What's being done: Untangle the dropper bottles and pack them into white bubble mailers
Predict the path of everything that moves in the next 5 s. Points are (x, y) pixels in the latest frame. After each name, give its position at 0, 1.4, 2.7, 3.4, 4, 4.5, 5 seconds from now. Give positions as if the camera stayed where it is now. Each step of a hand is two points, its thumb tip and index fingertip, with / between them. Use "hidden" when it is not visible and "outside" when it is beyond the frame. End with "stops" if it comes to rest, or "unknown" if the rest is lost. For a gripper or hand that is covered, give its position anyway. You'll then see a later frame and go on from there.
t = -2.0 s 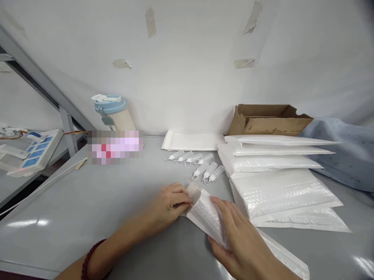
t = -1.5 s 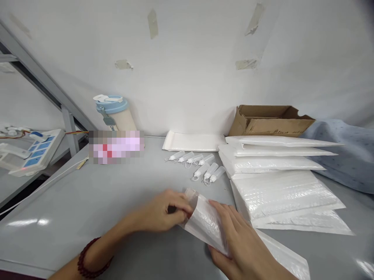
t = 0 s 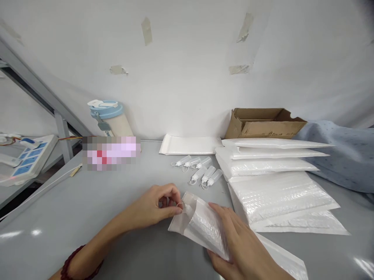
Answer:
white bubble mailer: (212, 231) (206, 253) (208, 253) (213, 259) (202, 264) (325, 235) (289, 192)
left hand: (181, 211)/(183, 208) (198, 212)/(195, 235) (199, 219)/(204, 210) (191, 220)/(200, 213) (194, 210)/(198, 212) (213, 195)/(206, 202) (247, 185)/(240, 191)
right hand: (220, 247)/(208, 206) (217, 224)/(215, 238) (217, 214)/(213, 208) (226, 215)/(216, 206) (216, 235)/(201, 223) (221, 219)/(210, 267) (258, 208)/(234, 226)

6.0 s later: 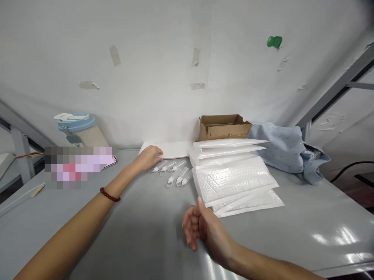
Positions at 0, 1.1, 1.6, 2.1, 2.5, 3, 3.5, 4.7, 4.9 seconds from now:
white bubble mailer: (169, 149) (163, 171) (175, 234) (176, 242) (171, 234) (171, 234) (179, 220) stops
left hand: (164, 158)/(164, 157) (127, 177)/(136, 171) (153, 246)/(165, 216) (152, 210)/(154, 214) (165, 216)/(170, 204) (166, 212)/(168, 215) (168, 209)/(170, 212) (161, 209)/(155, 220) (167, 217)/(166, 228)
right hand: (203, 194)/(184, 226) (176, 214)/(170, 223) (184, 224)/(174, 218) (182, 219)/(176, 203) (169, 273)/(172, 200) (174, 267)/(171, 205) (188, 235)/(175, 202) (185, 228)/(177, 198) (185, 234)/(175, 200)

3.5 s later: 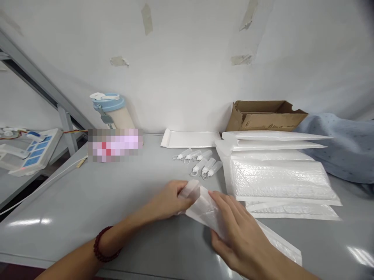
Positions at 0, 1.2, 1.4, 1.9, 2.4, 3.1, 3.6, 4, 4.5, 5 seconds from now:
white bubble mailer: (212, 214) (213, 213) (215, 217) (213, 218) (211, 220) (213, 217) (211, 229) (210, 222) (210, 220) (214, 216)
small clear dropper bottle: (199, 166) (199, 166) (199, 166) (199, 166) (199, 165) (191, 196) hidden hidden hidden hidden
small clear dropper bottle: (193, 155) (193, 155) (193, 155) (193, 155) (193, 155) (193, 155) (193, 155) (193, 155) (191, 161) (184, 177)
left hand: (197, 199)/(197, 202) (191, 199)/(185, 208) (199, 209)/(197, 219) (185, 178)/(192, 187) (187, 180)/(197, 175) (186, 188)/(188, 187) (193, 234)/(184, 235) (188, 175)/(197, 168) (184, 169)/(184, 172) (174, 166)/(176, 163)
right hand: (219, 230)/(208, 195) (215, 222)/(208, 190) (215, 228)/(206, 193) (215, 232)/(206, 194) (216, 235)/(205, 193) (217, 230)/(206, 193) (219, 244)/(199, 201) (216, 237)/(203, 201) (216, 235)/(202, 200) (216, 228)/(205, 194)

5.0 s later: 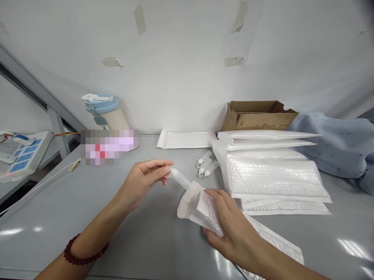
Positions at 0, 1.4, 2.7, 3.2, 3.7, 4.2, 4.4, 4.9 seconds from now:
white bubble mailer: (210, 215) (209, 249) (207, 237) (207, 242) (186, 245) (251, 207) (263, 184) (282, 173)
left hand: (170, 167)/(172, 164) (182, 227)/(183, 238) unknown
right hand: (213, 228)/(202, 194) (208, 210)/(211, 223) (212, 199)/(207, 193) (214, 204)/(213, 204) (210, 220)/(196, 199) (200, 216)/(200, 246) (209, 206)/(200, 237) (233, 201)/(219, 208)

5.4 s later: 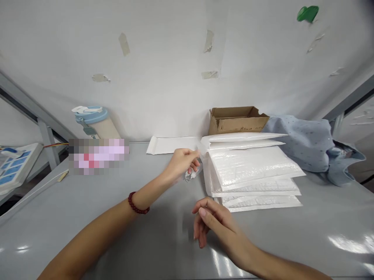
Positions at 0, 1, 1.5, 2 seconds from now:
white bubble mailer: (172, 145) (191, 222) (197, 227) (212, 238)
left hand: (200, 152)/(198, 160) (162, 209)/(177, 202) (165, 184)/(175, 179) (177, 217)/(178, 217)

